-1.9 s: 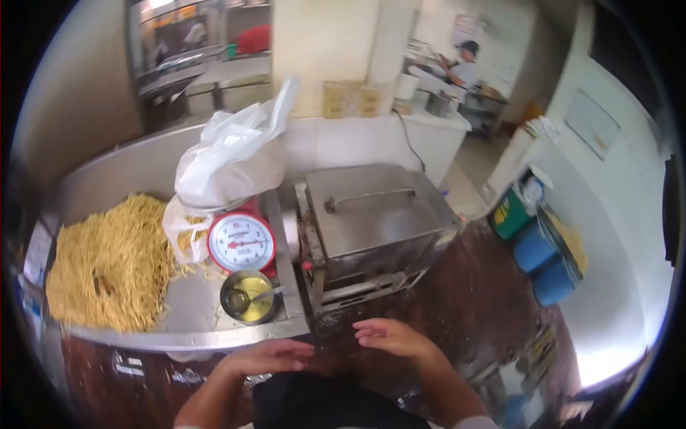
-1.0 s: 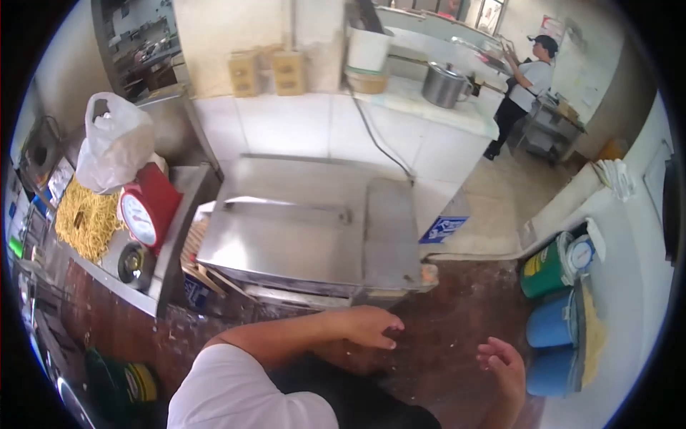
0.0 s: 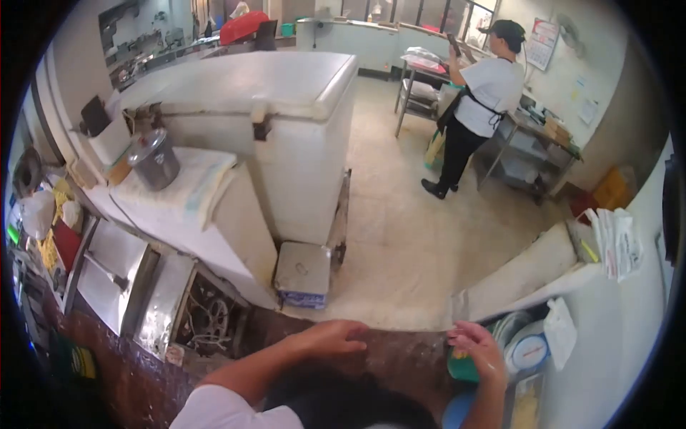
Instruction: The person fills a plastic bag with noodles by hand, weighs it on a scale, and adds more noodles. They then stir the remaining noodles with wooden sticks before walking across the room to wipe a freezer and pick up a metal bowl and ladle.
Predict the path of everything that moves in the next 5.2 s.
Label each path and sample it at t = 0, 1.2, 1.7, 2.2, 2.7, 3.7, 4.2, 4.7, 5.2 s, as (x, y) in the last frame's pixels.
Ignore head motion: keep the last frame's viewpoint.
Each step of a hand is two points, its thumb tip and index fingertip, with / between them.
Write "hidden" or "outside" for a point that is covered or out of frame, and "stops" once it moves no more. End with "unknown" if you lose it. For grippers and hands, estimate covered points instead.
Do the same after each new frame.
left hand: (361, 351)/(365, 331) (416, 174)/(402, 176) (427, 159)/(412, 162) (405, 168)/(390, 168) (406, 167)/(391, 168) (359, 187)/(341, 195) (346, 177)/(330, 189) (348, 186)/(332, 198) (350, 184)/(334, 194)
right hand: (456, 339)/(456, 323) (458, 135)/(450, 136) (460, 121)/(453, 123) (444, 124)/(437, 126) (445, 127)/(438, 128) (316, 52)/(313, 55) (299, 58)/(298, 61) (270, 74)/(270, 77) (321, 77)/(317, 77)

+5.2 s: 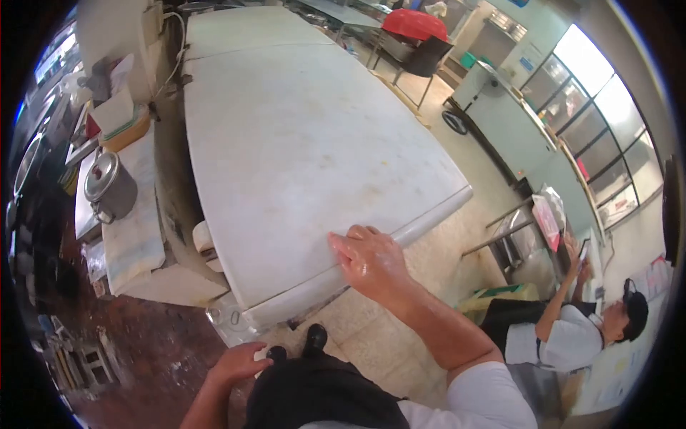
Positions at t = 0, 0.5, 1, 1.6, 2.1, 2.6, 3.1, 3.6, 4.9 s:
right hand: (340, 246)/(335, 239) (429, 156)/(427, 160) (301, 155)/(300, 156) (411, 204)/(412, 206) (342, 133)/(342, 131) (370, 241)/(368, 241) (430, 316)/(430, 310) (423, 321)/(424, 315) (414, 318)/(414, 310)

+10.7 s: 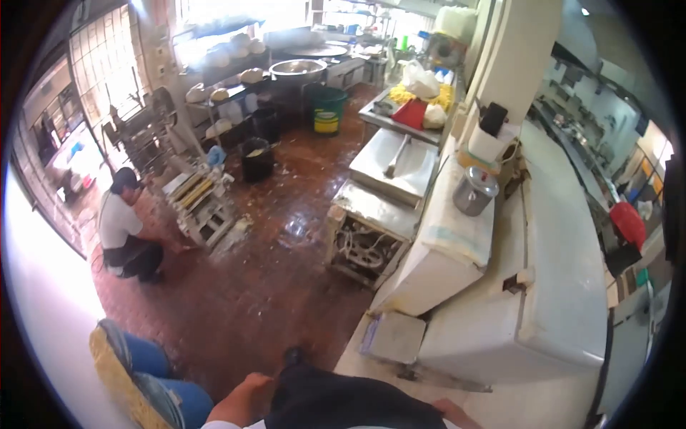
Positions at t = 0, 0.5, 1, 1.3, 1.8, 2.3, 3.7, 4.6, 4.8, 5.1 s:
round metal bowl: (384, 107) (384, 107) (384, 107) (384, 107) (384, 107) (384, 107) (382, 106) (345, 165) (342, 196) (348, 229)
metal ladle: hidden hidden hidden hidden (382, 106) (382, 106) (377, 108) (339, 168) (336, 198) (342, 232)
left hand: (275, 382)/(269, 379) (228, 291)/(227, 292) (288, 257)/(289, 259) (284, 250)/(280, 252) (315, 180)/(314, 183) (357, 104)/(356, 107) (379, 97)/(377, 97) (347, 152)/(350, 165) (345, 178)/(349, 193) (353, 211)/(360, 227)
right hand: (430, 407)/(428, 405) (312, 302)/(321, 300) (340, 424)/(344, 426) (347, 396)/(354, 400) (362, 275)/(361, 280) (383, 210)/(384, 213) (373, 106)/(377, 121) (335, 165)/(337, 180) (329, 196)/(332, 216) (307, 291)/(306, 308)

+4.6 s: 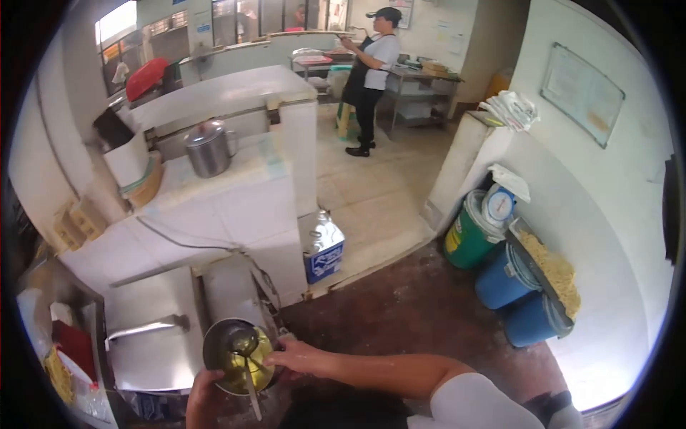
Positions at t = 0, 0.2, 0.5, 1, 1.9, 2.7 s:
round metal bowl: (240, 356) (286, 320) (316, 278) (329, 257) (354, 280) (353, 267)
metal ladle: (248, 370) (291, 332) (319, 289) (337, 266) (362, 286) (360, 275)
left hand: (219, 369)/(231, 355) (263, 336)/(273, 319) (295, 287)/(299, 275) (327, 272)/(317, 266) (361, 298)/(348, 293) (354, 287)/(343, 283)
right hand: (262, 359)/(269, 353) (316, 313)/(318, 311) (392, 256)/(395, 256) (402, 249)/(403, 247) (393, 226)/(398, 224) (382, 192)/(389, 198)

